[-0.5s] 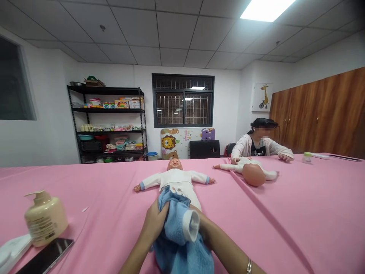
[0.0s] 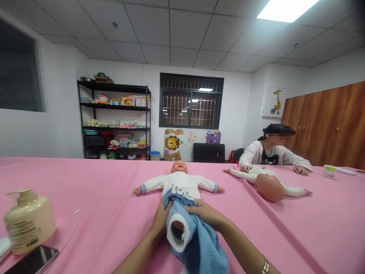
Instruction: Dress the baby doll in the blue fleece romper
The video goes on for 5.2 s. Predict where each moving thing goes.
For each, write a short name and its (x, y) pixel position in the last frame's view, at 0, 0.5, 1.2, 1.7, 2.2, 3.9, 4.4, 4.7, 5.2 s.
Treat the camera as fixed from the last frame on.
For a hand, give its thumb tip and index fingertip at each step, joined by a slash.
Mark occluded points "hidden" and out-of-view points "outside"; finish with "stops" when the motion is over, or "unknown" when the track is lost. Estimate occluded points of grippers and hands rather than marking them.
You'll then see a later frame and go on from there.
baby doll in white top with blue cuffs: (181, 190) (180, 191) (183, 194) (182, 193) (182, 192) hidden (188, 186) (189, 185) (189, 182)
blue fleece romper: (191, 232) (188, 231) (188, 230) (185, 224) (185, 219) (189, 241) (194, 239) (195, 243) (186, 219)
right hand: (185, 207)/(179, 203) (184, 201)/(181, 192) (188, 199)/(186, 197) (193, 199)/(189, 197) (203, 186)/(195, 184) unknown

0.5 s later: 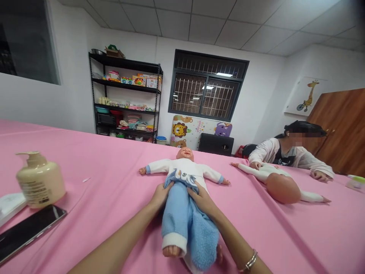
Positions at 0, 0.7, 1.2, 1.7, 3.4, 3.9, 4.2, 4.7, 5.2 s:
baby doll in white top with blue cuffs: (184, 177) (186, 180) (186, 179) (185, 178) hidden (193, 172) (194, 172) (194, 168) (190, 175)
blue fleece romper: (187, 215) (187, 214) (185, 209) (185, 203) (189, 226) (195, 227) (195, 230) (186, 204) (184, 210)
left hand: (176, 180)/(177, 184) (166, 174)/(161, 179) unknown
right hand: (187, 186)/(184, 177) (191, 186)/(188, 182) (197, 186)/(193, 183) (210, 175)/(201, 171) unknown

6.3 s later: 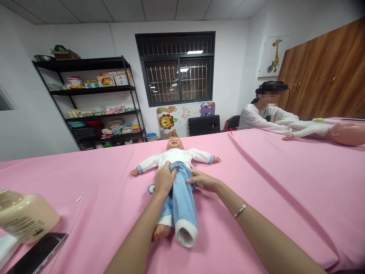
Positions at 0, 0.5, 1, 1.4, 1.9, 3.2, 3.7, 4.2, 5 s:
baby doll in white top with blue cuffs: (176, 163) (176, 163) (176, 164) (175, 168) (173, 167) (176, 170) (176, 172) stops
blue fleece romper: (179, 198) (184, 192) (183, 190) (179, 190) (177, 191) (180, 192) (180, 193) (180, 195) (182, 198)
left hand: (174, 168)/(173, 168) (184, 170)/(180, 172) (176, 172)/(176, 168) (173, 179)/(169, 169) (165, 189)/(166, 171) (164, 176)/(165, 181) unknown
right hand: (187, 182)/(181, 175) (189, 177)/(187, 176) (188, 179)/(187, 176) (195, 174)/(195, 176) (182, 178)/(180, 166) unknown

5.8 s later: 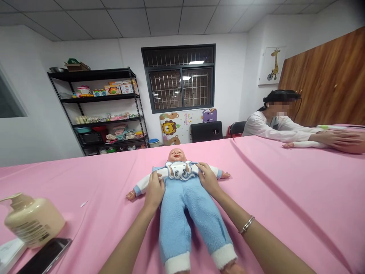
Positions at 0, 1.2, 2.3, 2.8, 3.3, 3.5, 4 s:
baby doll in white top with blue cuffs: (181, 183) hidden (173, 189) (171, 184) (176, 184) stops
blue fleece romper: (186, 205) (198, 201) (188, 212) (183, 208) (190, 207) (190, 205) (181, 204)
left hand: (162, 178)/(162, 173) (173, 185)/(167, 174) (168, 182)/(169, 175) (143, 176)/(141, 173) unknown

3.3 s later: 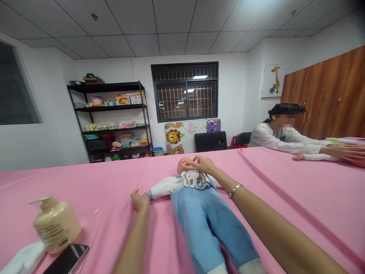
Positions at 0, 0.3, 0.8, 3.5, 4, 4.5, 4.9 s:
baby doll in white top with blue cuffs: (192, 192) (195, 192) (195, 192) (200, 192) (199, 192) (199, 192) (194, 194)
blue fleece romper: (205, 218) (204, 216) (197, 214) (208, 219) (207, 220) (214, 219) (212, 221)
right hand: (190, 164)/(193, 164) (207, 177)/(209, 182) (211, 190)/(214, 194) unknown

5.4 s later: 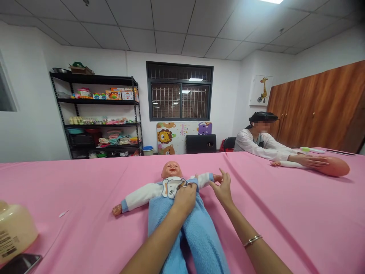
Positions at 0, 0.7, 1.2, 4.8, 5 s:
blue fleece romper: (185, 227) (184, 229) (186, 230) (183, 231) (178, 231)
left hand: (189, 191)/(197, 176) (191, 187)/(194, 171) (192, 189)/(193, 185) (161, 188)/(161, 195) (155, 186)/(157, 189)
right hand: (212, 182)/(219, 170) (198, 188)/(193, 178) unknown

